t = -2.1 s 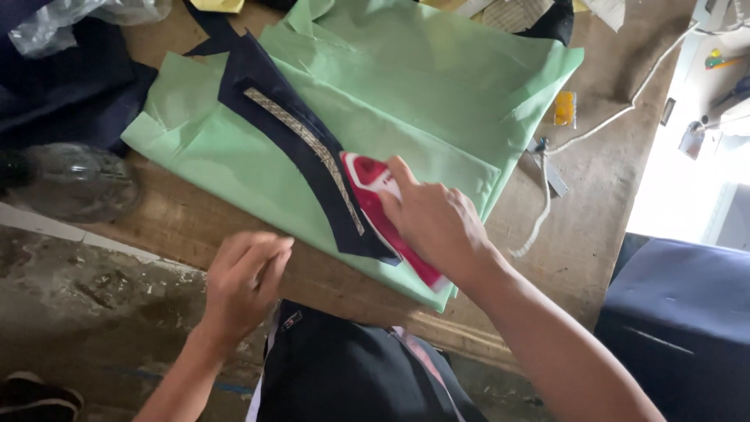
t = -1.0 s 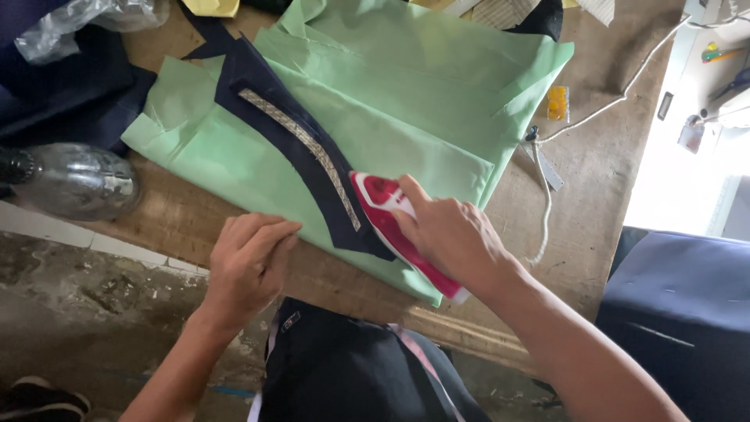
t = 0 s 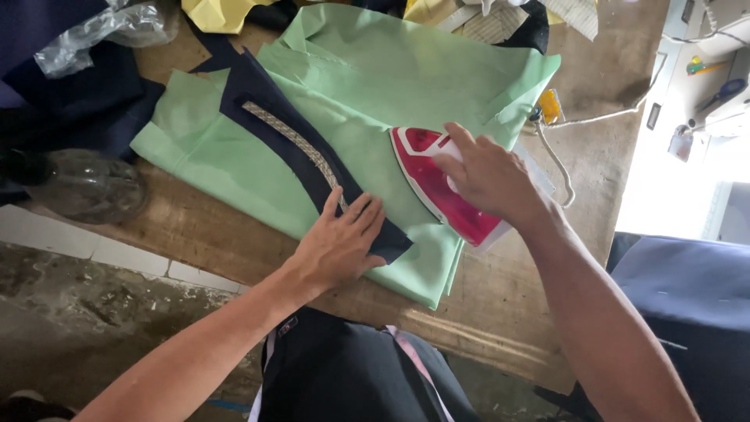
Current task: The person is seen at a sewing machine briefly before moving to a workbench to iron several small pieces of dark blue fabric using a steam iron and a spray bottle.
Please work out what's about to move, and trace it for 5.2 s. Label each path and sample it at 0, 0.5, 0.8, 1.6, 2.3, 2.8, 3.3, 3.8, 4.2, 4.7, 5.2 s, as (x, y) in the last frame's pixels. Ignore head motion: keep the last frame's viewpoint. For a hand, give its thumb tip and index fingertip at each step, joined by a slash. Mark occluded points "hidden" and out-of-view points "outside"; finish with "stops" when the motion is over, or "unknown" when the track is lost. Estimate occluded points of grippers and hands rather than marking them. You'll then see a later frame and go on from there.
red and white steam iron: (451, 185) (445, 182) (454, 183) (454, 183) (454, 183) (454, 183) (449, 225) (434, 266) (407, 238) (398, 228) (381, 210)
dark blue fabric collar piece: (307, 150) (311, 161) (314, 163) (340, 204) (373, 244) (351, 222) (349, 216) (346, 213) stops
left hand: (388, 261)/(383, 211) (385, 246)/(381, 209) (289, 140)/(285, 145) (328, 181)/(324, 179) (348, 204)/(343, 201) (344, 194)/(323, 175) (336, 182)/(318, 168) (337, 182)/(318, 166) (332, 174)/(315, 173) (326, 169)/(315, 168) (317, 156)/(307, 154)
right hand: (441, 152)/(448, 133) (428, 167)/(450, 128) (361, 255)/(367, 226) (363, 200)/(363, 194) (386, 231)/(383, 237) (437, 208)/(449, 196) (446, 203)/(436, 179) (424, 263)/(425, 232) (397, 228)/(399, 199) (388, 219)/(391, 192) (366, 195)/(371, 169)

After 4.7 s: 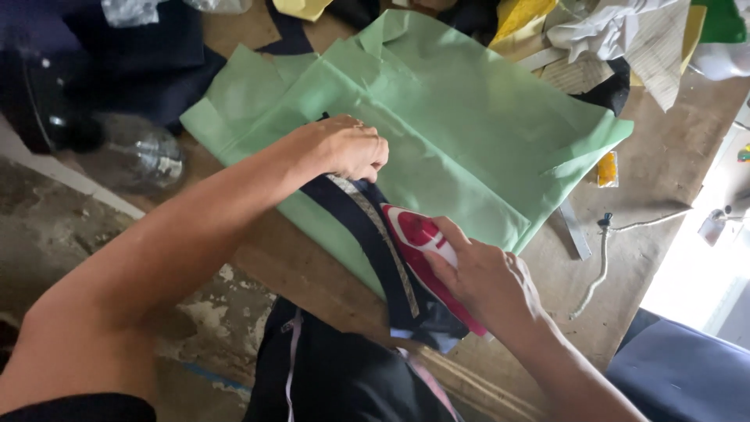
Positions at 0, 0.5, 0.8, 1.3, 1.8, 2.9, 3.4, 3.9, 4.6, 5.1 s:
red and white steam iron: (434, 260) (420, 238) (415, 229) (407, 214) (403, 215) (400, 211) (414, 224) (389, 191) (386, 168) (367, 157)
left hand: (372, 182)/(361, 177) (364, 164)/(354, 160) (361, 153)/(353, 148) (348, 135)/(339, 129) (349, 133)/(329, 132) (348, 128)/(342, 119) (351, 135)/(340, 130) (344, 121)/(330, 117) (280, 196)/(270, 199) (284, 316)/(278, 325)
right hand: (432, 255)/(438, 225) (416, 226)/(422, 197) (406, 213)/(414, 185) (397, 195)/(407, 168) (391, 195)/(402, 168) (389, 190)/(401, 164) (403, 204)/(414, 180) (373, 164)/(389, 148) (358, 137)/(375, 118) (338, 130)/(355, 108)

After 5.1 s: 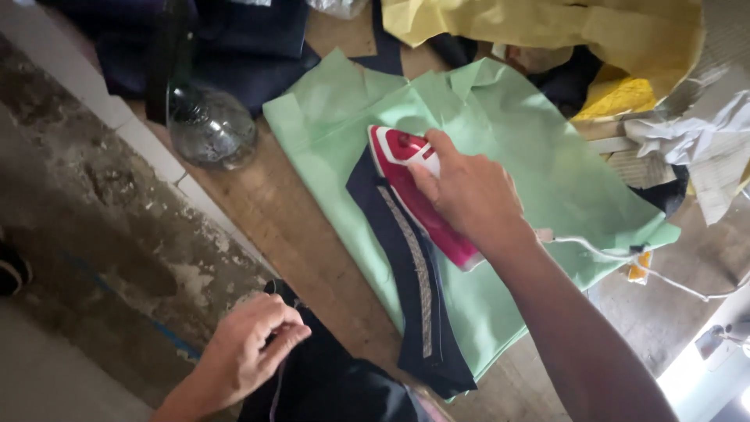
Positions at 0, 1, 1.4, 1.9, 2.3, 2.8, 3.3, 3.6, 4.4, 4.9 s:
red and white steam iron: (424, 193) (422, 195) (448, 254) (437, 214) (435, 201) (440, 219) (449, 244) (464, 287) (459, 273) (475, 338)
clear spray bottle with black nozzle: (204, 117) (204, 117) (204, 117) (204, 117) (204, 117) (217, 125) (229, 151) (226, 162) (247, 206) (276, 237)
left hand: (303, 328)/(294, 334) (346, 279)/(342, 256) (396, 215)/(407, 153) (388, 210)/(383, 141) (248, 114)/(61, 37) (243, 140)/(243, 52) (247, 128)/(209, 50) (249, 172)/(187, 85) (288, 183)/(286, 144) (344, 227)/(357, 207)
right hand: (412, 165)/(430, 145) (411, 164)/(427, 148) (441, 231)/(456, 212) (427, 187)/(444, 175) (427, 167)/(445, 155) (434, 188)/(451, 173) (444, 218)/(461, 203) (460, 267)/(477, 252) (454, 248)/(471, 224) (471, 323)/(488, 300)

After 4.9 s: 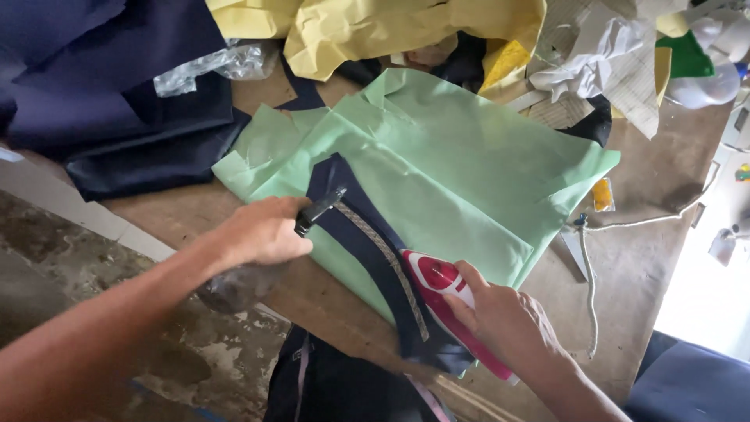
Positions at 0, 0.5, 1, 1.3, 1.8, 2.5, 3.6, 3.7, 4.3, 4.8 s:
red and white steam iron: (457, 307) (456, 309) (466, 321) (467, 324) (467, 321) (400, 230) (378, 189) (378, 189) (375, 182) (416, 236)
clear spray bottle with black nozzle: (248, 272) (246, 262) (298, 288) (313, 291) (294, 221) (197, 182) (168, 182) stops
left hand: (301, 243)/(311, 225) (297, 237)/(296, 235) (340, 275)/(341, 273) (353, 277)/(357, 274) (346, 256)/(345, 262) (197, 147)/(192, 119) outside unknown
right hand: (447, 294)/(460, 270) (449, 298)/(460, 277) (461, 316)/(474, 290) (463, 320)/(475, 292) (461, 316)/(472, 288) (381, 203)/(397, 192) (344, 172)/(353, 150) (344, 173)/(354, 150) (341, 164)/(357, 143) (395, 214)/(412, 198)

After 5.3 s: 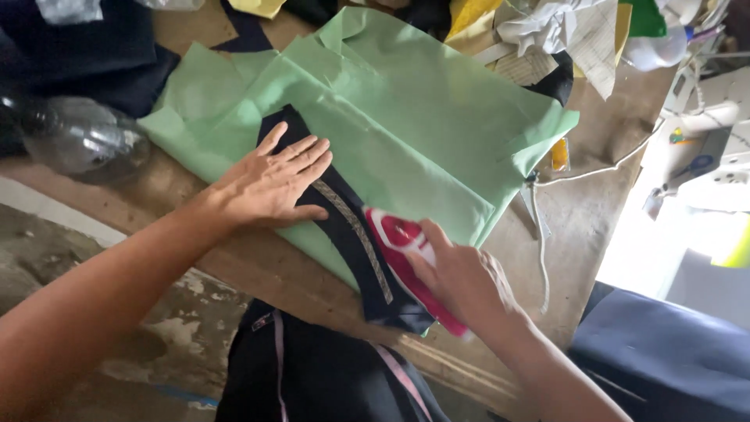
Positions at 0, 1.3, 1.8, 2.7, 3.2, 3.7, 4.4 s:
red and white steam iron: (418, 265) (399, 245) (452, 303) (462, 218) (464, 225) stops
dark blue fabric collar piece: (349, 220) (349, 220) (346, 224) (351, 223) (350, 220) (328, 185) (327, 185)
left hand: (329, 217)/(333, 151) (321, 214)/(329, 152) (352, 188)/(356, 174) (370, 170)/(342, 174) (331, 187)/(329, 172) (294, 233)/(308, 194) (322, 199)/(317, 200)
right hand: (410, 252)/(419, 229) (388, 228)/(400, 204) (442, 283)/(448, 259) (463, 238)/(473, 205) (392, 278)/(407, 271) (357, 290)/(379, 242) (380, 294)/(391, 252)

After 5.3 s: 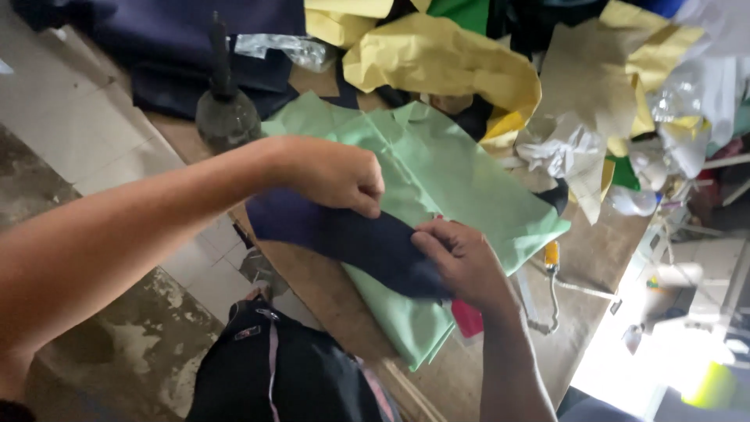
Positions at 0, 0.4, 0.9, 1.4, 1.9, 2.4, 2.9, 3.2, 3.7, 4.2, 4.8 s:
red and white steam iron: (468, 312) (468, 312) (468, 312) (468, 286) (408, 260) (412, 277) (411, 281) (403, 257) (412, 292) (400, 260) (410, 312)
dark blue fabric collar piece: (352, 240) (364, 226) (367, 217) stops
left hand: (385, 211)/(374, 215) (379, 213)/(375, 205) (363, 248)/(386, 228) (362, 253)/(377, 227) (366, 254)/(369, 206) (363, 252)/(365, 205) (364, 252)/(365, 205) (364, 253)/(366, 205) (363, 253)/(366, 207) (365, 254)/(368, 205) (379, 254)/(387, 207)
right hand: (416, 239)/(407, 239) (399, 269)/(399, 274) (420, 278)/(449, 266) (460, 247)/(467, 235) (405, 219)/(412, 209) (410, 229)/(416, 220) (412, 232)/(420, 224) (403, 210)/(412, 203) (417, 244)/(423, 235) (405, 214)/(414, 208) (419, 264)/(426, 255)

